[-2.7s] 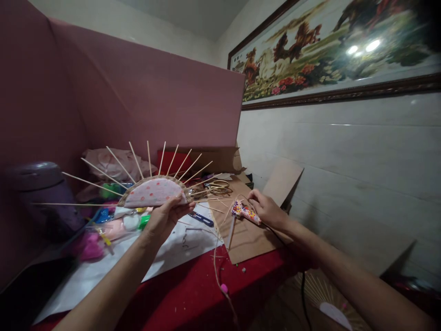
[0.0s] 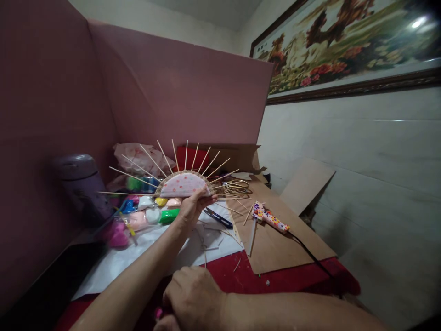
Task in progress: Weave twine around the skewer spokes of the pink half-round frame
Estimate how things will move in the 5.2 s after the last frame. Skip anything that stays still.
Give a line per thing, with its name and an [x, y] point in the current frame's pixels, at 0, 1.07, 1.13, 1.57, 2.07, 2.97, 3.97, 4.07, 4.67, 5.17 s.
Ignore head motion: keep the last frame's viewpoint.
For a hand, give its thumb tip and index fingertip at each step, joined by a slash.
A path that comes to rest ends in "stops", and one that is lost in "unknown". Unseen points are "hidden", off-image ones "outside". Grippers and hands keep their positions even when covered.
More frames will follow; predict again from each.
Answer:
pink half-round frame with skewer spokes: [183, 184] [182, 152] [180, 157] [191, 170] [187, 150] [189, 144] [199, 145] stops
floral hot glue gun: [268, 217] [268, 217] [268, 217] [268, 217] [264, 213] hidden [272, 161] stops
pale cord with pink bead: [158, 314] hidden hidden [146, 240] hidden hidden hidden hidden hidden hidden
left hand: [207, 190]/[208, 190] [210, 158]/[214, 157] [208, 162]/[211, 161] [215, 175]/[217, 176] [213, 152]/[215, 151] [211, 150]/[214, 150] [223, 156]/[230, 156] [224, 157]/[231, 157] stops

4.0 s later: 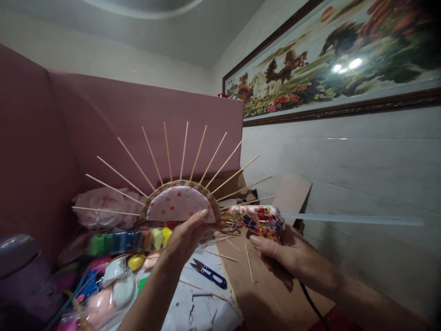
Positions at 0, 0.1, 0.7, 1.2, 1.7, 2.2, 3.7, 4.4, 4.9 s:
pink half-round frame with skewer spokes: [180, 202] [180, 202] [180, 203] [179, 202] [180, 202] [180, 203] [179, 203] [179, 203] [167, 200]
floral hot glue gun: [260, 222] [260, 222] [259, 222] [257, 224] [256, 224] [255, 225] [257, 229] [266, 231] [294, 240]
left hand: [208, 212]/[215, 212] [209, 212]/[217, 212] [209, 212]/[217, 217] [208, 213]/[217, 217] [208, 213]/[218, 218] [208, 214]/[219, 218] [207, 214]/[218, 217] [207, 214]/[217, 218] [199, 206]/[205, 208]
right hand: [252, 236]/[263, 257] [251, 236]/[263, 257] [251, 238]/[268, 259] [250, 239]/[267, 258] [251, 240]/[271, 262] [250, 237]/[268, 261] [250, 242]/[269, 268] [254, 238]/[273, 270] [279, 250]/[275, 247]

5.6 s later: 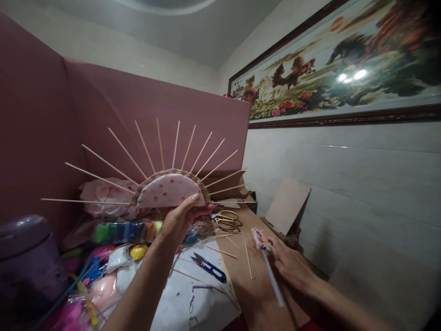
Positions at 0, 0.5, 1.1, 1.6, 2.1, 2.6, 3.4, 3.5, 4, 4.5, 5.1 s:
pink half-round frame with skewer spokes: [170, 190] [178, 192] [188, 195] [187, 194] [187, 194] [186, 194] [185, 194] [185, 193] [186, 194] [189, 195] [190, 196]
floral hot glue gun: [263, 243] [255, 249] [255, 249] [255, 249] [255, 249] hidden hidden hidden hidden hidden hidden
left hand: [200, 196]/[205, 199] [208, 200]/[213, 202] [219, 206]/[229, 209] [219, 205]/[230, 210] [219, 205]/[230, 211] [217, 204]/[228, 206] [216, 203]/[227, 205] [217, 204]/[227, 205] [214, 203]/[223, 203] [213, 204]/[218, 200] [214, 204]/[218, 201]
right hand: [269, 248]/[263, 241] [259, 237]/[256, 237] [239, 218]/[236, 218] [238, 216]/[236, 216] [238, 213]/[237, 217] [243, 219]/[233, 213] [242, 217]/[231, 210] [241, 217]/[231, 210] [242, 217]/[232, 209] [239, 216]/[229, 209] [234, 211]/[228, 209]

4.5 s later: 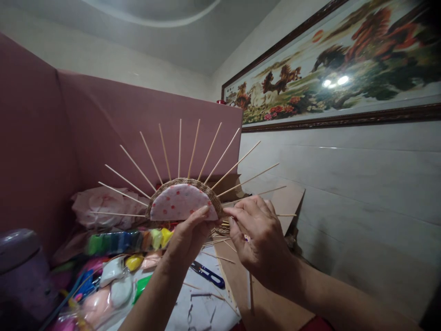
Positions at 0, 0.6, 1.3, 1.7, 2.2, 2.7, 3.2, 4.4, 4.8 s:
right hand: [233, 220]/[224, 214] [229, 215]/[223, 214] [226, 209]/[222, 211] [230, 211]/[223, 210] [231, 211]/[225, 211] [229, 208]/[226, 212] [229, 205]/[227, 209] [236, 207]/[227, 196] [235, 208]/[228, 194]

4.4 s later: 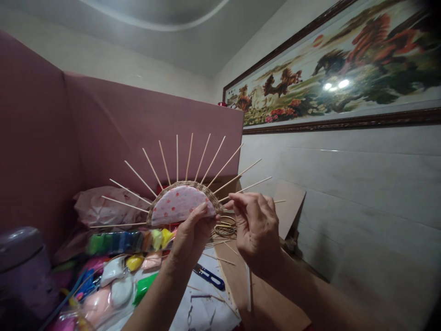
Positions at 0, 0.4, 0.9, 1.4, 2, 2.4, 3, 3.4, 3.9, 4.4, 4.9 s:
pink half-round frame with skewer spokes: [183, 204] [183, 205] [184, 205] [182, 204] [182, 204] [187, 206] [186, 208] [190, 206] [213, 210] [236, 219] [240, 208]
left hand: [207, 207]/[209, 203] [207, 206]/[210, 203] [208, 207]/[210, 204] [203, 206]/[203, 203] [199, 206]/[199, 203] [206, 208]/[210, 207] [204, 209]/[210, 207] [205, 211]/[205, 206] [215, 215]/[220, 215] [228, 223]/[237, 233] [221, 221]/[216, 215]
right hand: [237, 208]/[228, 197] [236, 209]/[229, 195] [235, 207]/[226, 194] [257, 209]/[256, 194] [229, 226]/[228, 233] [216, 220]/[216, 216] [208, 227]/[210, 222] [228, 222]/[228, 235] unknown

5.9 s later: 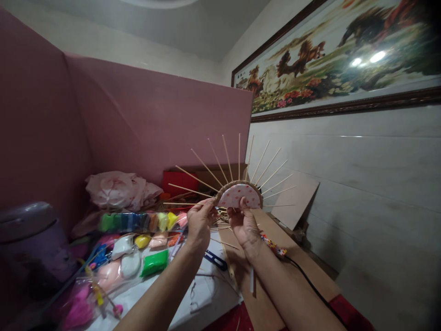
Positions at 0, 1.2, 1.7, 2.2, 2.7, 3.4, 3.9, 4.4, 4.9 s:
pink half-round frame with skewer spokes: [239, 196] [238, 196] [234, 198] [235, 199] [237, 198] [243, 195] [242, 194] [235, 196] [199, 206]
left hand: [216, 201]/[214, 201] [216, 201]/[214, 204] [209, 202]/[209, 205] [203, 198]/[209, 202] [211, 202]/[209, 200] [217, 215]/[216, 209] [220, 208]/[216, 205] [218, 215]/[215, 211] [221, 255]/[226, 248]
right hand: [241, 196]/[240, 196] [240, 198]/[240, 197] [236, 201]/[237, 201] [237, 201]/[239, 203] [239, 199]/[240, 201] [248, 196]/[246, 196] [247, 195]/[245, 197] [237, 200]/[238, 200] [200, 206]/[204, 208]

